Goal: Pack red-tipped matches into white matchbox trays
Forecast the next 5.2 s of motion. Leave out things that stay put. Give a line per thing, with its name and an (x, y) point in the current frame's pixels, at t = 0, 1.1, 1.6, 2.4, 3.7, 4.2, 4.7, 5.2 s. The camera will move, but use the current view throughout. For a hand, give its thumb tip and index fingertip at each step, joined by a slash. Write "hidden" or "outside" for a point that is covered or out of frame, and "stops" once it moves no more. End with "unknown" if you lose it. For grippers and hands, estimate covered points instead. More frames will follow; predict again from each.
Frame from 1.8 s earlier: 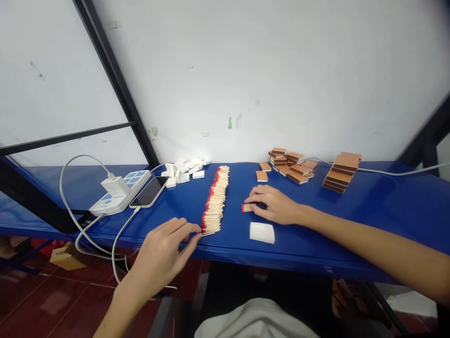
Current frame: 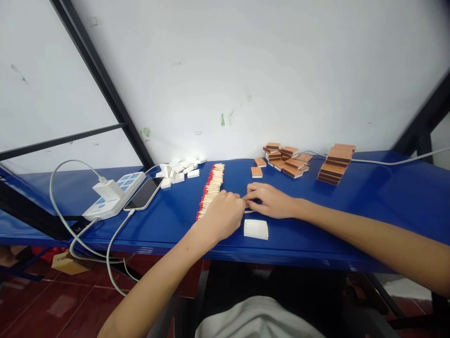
left hand: (242, 207)/(239, 213) (232, 259)/(242, 247) (231, 258)/(243, 248) (243, 256)/(250, 237) (248, 257)/(255, 234) stops
right hand: (247, 203)/(245, 208) (251, 204)/(255, 206) (256, 203)/(258, 203) (259, 204)/(263, 205) (256, 231)/(265, 230) (251, 229)/(252, 230) (251, 224)/(254, 228) (257, 203)/(273, 204)

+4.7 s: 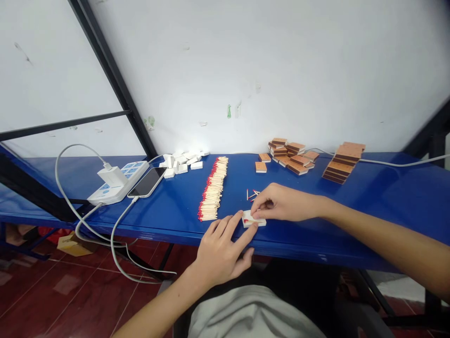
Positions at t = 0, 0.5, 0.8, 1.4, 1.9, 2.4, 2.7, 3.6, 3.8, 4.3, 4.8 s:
right hand: (253, 216)/(255, 220) (260, 196)/(276, 198) (263, 201)/(268, 203) (267, 202)/(269, 203) (259, 220)/(260, 221) (260, 220)/(262, 220) (257, 219)/(259, 221) (264, 189)/(264, 191) (258, 191)/(259, 195) (253, 193)/(242, 190) (250, 195)/(241, 194)

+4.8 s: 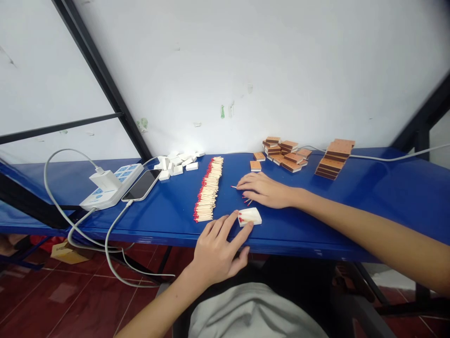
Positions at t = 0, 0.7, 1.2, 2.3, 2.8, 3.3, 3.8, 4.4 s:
small bunch of red-tipped matches: (247, 198) (248, 197) (250, 197) (246, 219) stops
right hand: (245, 195)/(236, 194) (251, 200)/(243, 199) (254, 198)/(248, 202) (249, 219)/(246, 222) (246, 220)/(243, 222) (246, 204)/(239, 207) (254, 197)/(245, 193) (247, 208)/(246, 206)

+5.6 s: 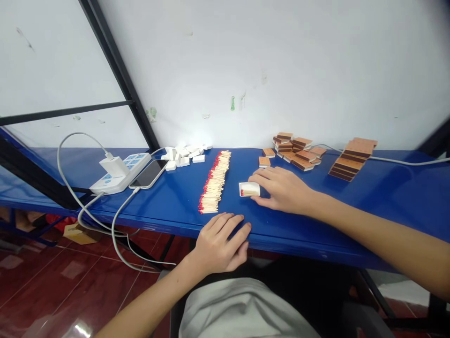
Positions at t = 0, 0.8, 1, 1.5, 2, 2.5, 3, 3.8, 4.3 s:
white matchbox tray: (250, 190) (249, 205) stops
small bunch of red-tipped matches: (249, 192) (248, 207) (249, 207) (251, 209) stops
small bunch of red-tipped matches: (209, 210) (210, 212) (211, 212) (210, 217) (210, 220) (208, 220) (209, 219) stops
left hand: (244, 242)/(251, 228) (201, 212)/(203, 210) (203, 214)/(205, 215) (203, 218)/(205, 222) (204, 220)/(205, 222) (188, 208)/(168, 221) (197, 213)/(197, 221) (204, 217)/(209, 216) (206, 214)/(209, 213)
right hand: (254, 196)/(251, 186) (252, 211)/(259, 199) (251, 212)/(253, 203) (253, 216)/(262, 205) (253, 215)/(261, 207) (255, 217)/(258, 207) stops

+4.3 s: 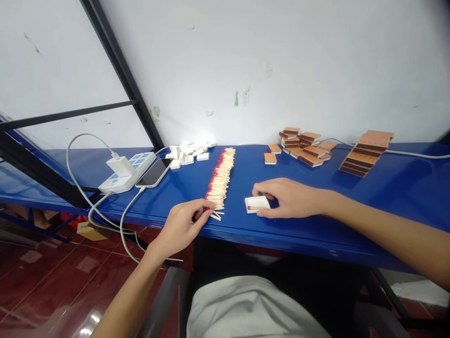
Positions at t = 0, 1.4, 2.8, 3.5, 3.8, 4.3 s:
left hand: (211, 211)/(214, 210) (205, 229)/(212, 231) (210, 225)/(213, 219) (209, 228)/(215, 219) (210, 228)/(215, 220) (203, 225)/(207, 213)
right hand: (258, 214)/(262, 203) (258, 213)/(263, 204) (226, 225)/(224, 218) (225, 227)/(221, 219) (226, 224)/(223, 217) (226, 223)/(224, 217)

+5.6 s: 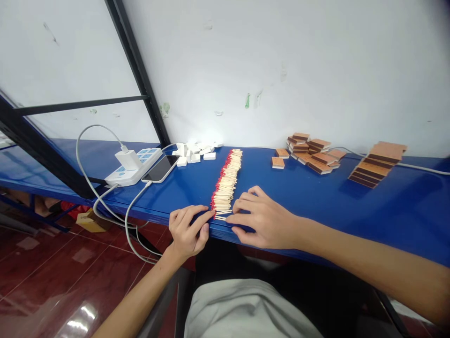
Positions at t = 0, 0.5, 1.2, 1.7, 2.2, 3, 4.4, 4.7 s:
right hand: (233, 227)/(231, 225) (233, 225)/(230, 218) stops

